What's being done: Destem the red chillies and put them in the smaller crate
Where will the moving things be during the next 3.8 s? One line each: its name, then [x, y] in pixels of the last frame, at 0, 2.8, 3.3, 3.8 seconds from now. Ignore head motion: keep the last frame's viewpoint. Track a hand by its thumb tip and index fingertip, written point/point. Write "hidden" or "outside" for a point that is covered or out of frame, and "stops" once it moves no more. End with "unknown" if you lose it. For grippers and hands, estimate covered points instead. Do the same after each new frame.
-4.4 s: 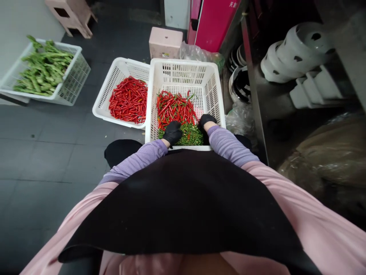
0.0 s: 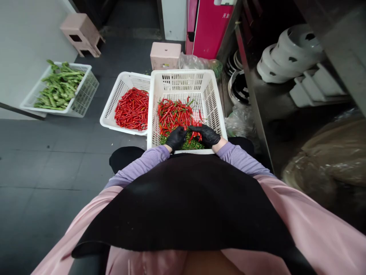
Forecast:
bunch of red chillies: [196, 132] [189, 123] [193, 118] [199, 122]
right hand: [187, 129]/[190, 132] [184, 123]/[189, 125] [191, 117]/[193, 119] [190, 125]/[197, 128]

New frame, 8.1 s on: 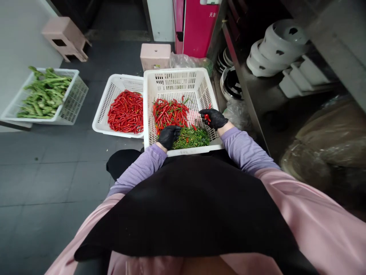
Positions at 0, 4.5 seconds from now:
bunch of red chillies: [207, 118] [197, 127]
left hand: [180, 127]/[179, 128] [193, 131]/[188, 133]
right hand: [199, 111]/[203, 114] [187, 129]/[186, 126]

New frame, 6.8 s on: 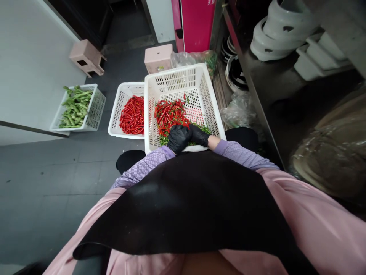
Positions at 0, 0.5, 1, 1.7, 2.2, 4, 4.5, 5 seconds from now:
bunch of red chillies: [186, 125] [186, 128] [195, 131] [202, 122] [201, 123] hidden [192, 116] [188, 116]
right hand: [190, 125]/[189, 123] [181, 129]/[181, 124] [185, 123]/[186, 122] [195, 110]/[195, 115] [194, 111]/[195, 117] [180, 111]/[182, 111] [193, 120]/[194, 121] [184, 115]/[189, 119]

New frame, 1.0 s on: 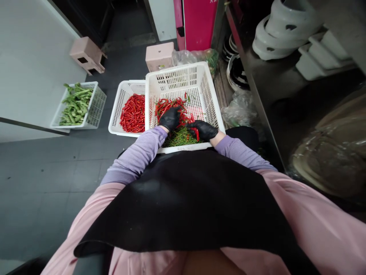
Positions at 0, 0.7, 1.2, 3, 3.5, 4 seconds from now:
bunch of red chillies: [195, 130] [202, 121] [202, 122] hidden [192, 115] [189, 115]
left hand: [180, 116]/[181, 113] [204, 124]/[199, 129] [202, 123]/[196, 128] [176, 128]/[178, 130] [180, 133]/[176, 138] [196, 119]/[194, 129]
right hand: [185, 122]/[186, 120] [196, 108]/[196, 114] [195, 109]/[196, 116] [180, 110]/[183, 110] [194, 119]/[195, 120] [185, 113]/[189, 118]

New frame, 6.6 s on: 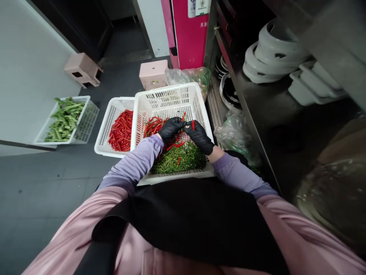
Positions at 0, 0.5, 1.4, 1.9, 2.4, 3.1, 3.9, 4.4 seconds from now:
bunch of red chillies: [192, 125] [185, 137] [199, 122] [190, 142] [201, 123] [201, 128] [195, 128] [189, 132]
single red chilli with green stem: [184, 117] [177, 129] hidden hidden hidden hidden hidden hidden
left hand: [191, 121]/[181, 126] [182, 131]/[175, 138] [187, 146]/[184, 153] [185, 149]/[180, 151] [182, 135]/[182, 136] [184, 148]/[180, 143] [186, 138]/[179, 145] [191, 136]/[186, 140]
right hand: [178, 127]/[186, 127] [179, 145]/[183, 144] [190, 119]/[194, 124] [188, 148]/[191, 145] [191, 120]/[198, 125] [187, 118]/[195, 126] [184, 129]/[189, 132] [177, 131]/[185, 135]

